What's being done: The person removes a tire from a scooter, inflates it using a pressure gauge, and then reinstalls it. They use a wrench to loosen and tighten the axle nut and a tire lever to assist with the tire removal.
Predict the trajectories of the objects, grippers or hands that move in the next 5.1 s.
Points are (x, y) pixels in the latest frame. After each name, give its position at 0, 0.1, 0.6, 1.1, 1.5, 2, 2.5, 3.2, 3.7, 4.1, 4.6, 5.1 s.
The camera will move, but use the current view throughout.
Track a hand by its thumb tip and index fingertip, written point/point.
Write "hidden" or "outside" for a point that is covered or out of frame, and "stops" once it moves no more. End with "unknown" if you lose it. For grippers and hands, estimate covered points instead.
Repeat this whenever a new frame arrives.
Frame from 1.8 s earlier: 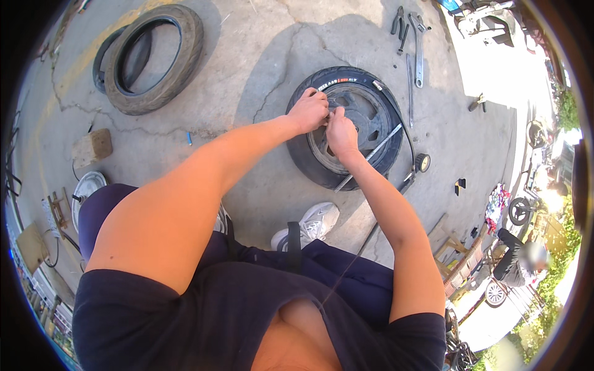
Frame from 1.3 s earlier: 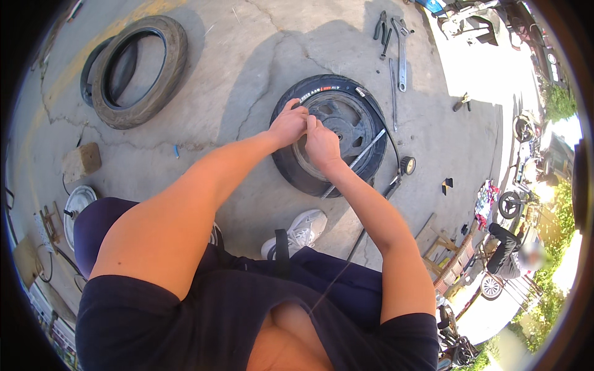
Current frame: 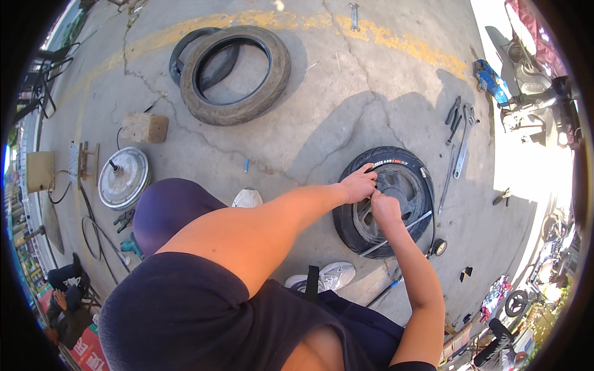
tire inflator with pressure gauge and hose: (432, 251) (432, 251) (432, 251) (432, 251) (432, 251) (432, 251) (432, 251) (432, 251) (430, 251) (431, 249) (430, 246) (417, 243)
right hand: (375, 200)/(377, 200) (375, 199)/(377, 201) (371, 201)/(375, 200) (372, 197)/(372, 199) (368, 199)/(366, 200) (368, 204)/(371, 201) (368, 203)/(369, 202) (375, 195)/(378, 192) (415, 156)/(420, 152) (441, 186)/(441, 180) (424, 225)/(423, 214) (378, 204)/(381, 201)

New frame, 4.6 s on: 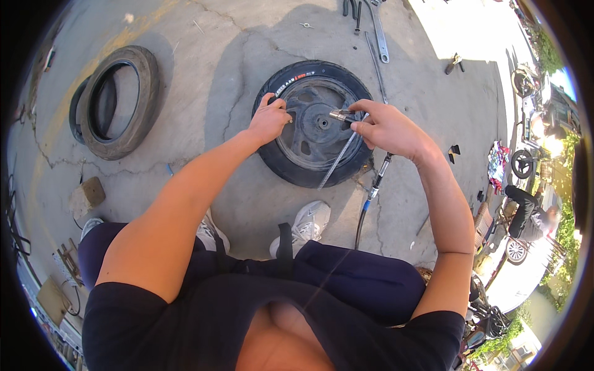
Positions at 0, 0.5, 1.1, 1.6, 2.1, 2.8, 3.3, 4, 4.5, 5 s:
tire inflator with pressure gauge and hose: (392, 144) (379, 146) (379, 149) (374, 148) (370, 150) stops
right hand: (356, 126)/(352, 115) (306, 130)/(310, 125) (298, 129)/(301, 127) (373, 105)/(379, 106) (361, 163)/(379, 160) (363, 167)/(382, 162) stops

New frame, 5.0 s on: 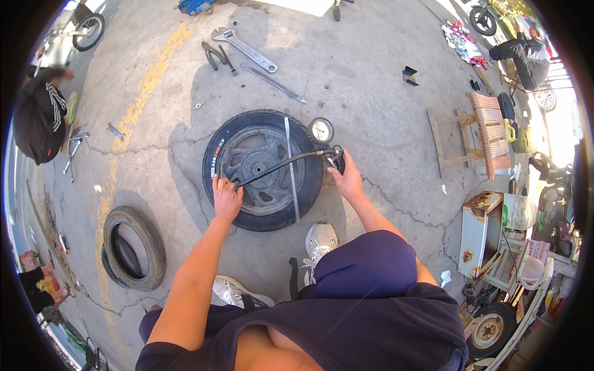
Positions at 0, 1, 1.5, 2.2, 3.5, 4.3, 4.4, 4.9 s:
left hand: (241, 187)/(236, 186) (240, 187)/(235, 186) (241, 188)/(235, 186) (240, 188)/(235, 185) (239, 188)/(234, 186) (245, 187)/(239, 186) (246, 187)/(239, 187) (244, 186)/(244, 173)

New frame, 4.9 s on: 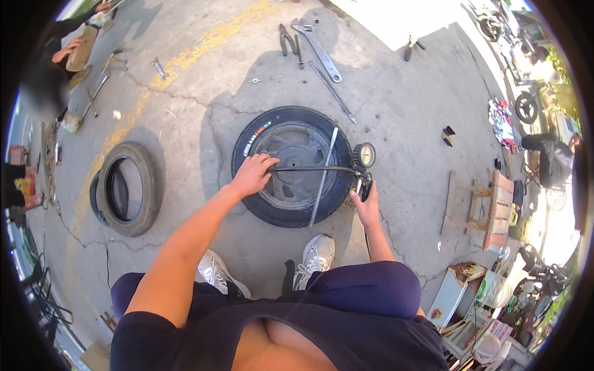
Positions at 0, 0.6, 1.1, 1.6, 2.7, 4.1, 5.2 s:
tire inflator with pressure gauge and hose: (361, 173) (392, 191) (403, 275) (446, 332) (473, 297) hidden hidden
left hand: (270, 175)/(275, 163) (293, 165)/(296, 159) (351, 210)/(368, 200) (285, 148)/(293, 147) (244, 151)/(242, 148) (243, 164)/(233, 175) (240, 155)/(234, 163)
right hand: (351, 192)/(374, 181) (382, 210)/(400, 199) (395, 287)/(396, 290) (430, 328)/(422, 331) (469, 300)/(465, 305) (329, 223)/(328, 219) (288, 167)/(285, 175)

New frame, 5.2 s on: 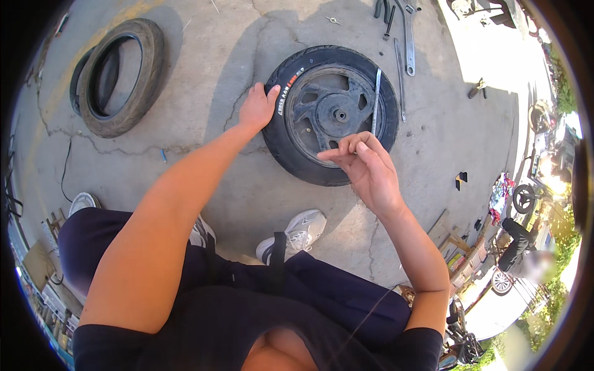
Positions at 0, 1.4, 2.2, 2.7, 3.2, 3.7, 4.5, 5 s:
small black valve cap: (381, 53) (381, 53) (381, 53) (381, 53) (381, 53) (382, 76) (306, 125) (309, 123)
left hand: (277, 86)/(262, 90) (280, 85)/(265, 90) (280, 86)/(265, 90) (276, 89)/(262, 85) (269, 94)/(259, 89) (274, 89)/(263, 85) (281, 120)/(259, 102) (281, 121)/(260, 103)
right hand: (361, 144)/(351, 151) (315, 141)/(316, 136) (325, 156)/(323, 147) (430, 133)/(431, 122) (378, 56)/(382, 54) (382, 77)/(381, 76) (313, 134)/(311, 130) (309, 132)/(315, 129)

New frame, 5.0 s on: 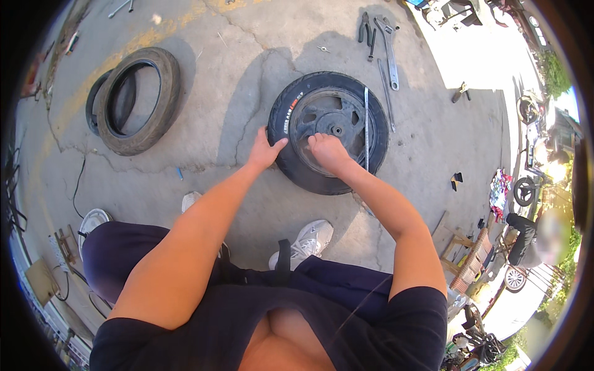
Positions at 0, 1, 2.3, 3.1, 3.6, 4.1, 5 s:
scooter wheel with black tire: (328, 133) (328, 133) (328, 133) (328, 133) (327, 131) (399, 134) (438, 113)
flat steel tire lever: (367, 133) (367, 133) (367, 133) (367, 133) (384, 118) (458, 175) (449, 183)
left hand: (285, 141)/(264, 127) (282, 141)/(262, 127) (280, 140)/(262, 128) (280, 140)/(262, 129) (277, 125)/(268, 128) (386, 126)/(382, 89) (446, 102)/(454, 71)
right hand: (310, 149)/(315, 146) (303, 150)/(310, 147) (302, 150)/(309, 149) (321, 139)/(332, 137) (376, 142)/(379, 143) (426, 183)/(423, 173) (432, 179)/(431, 175)

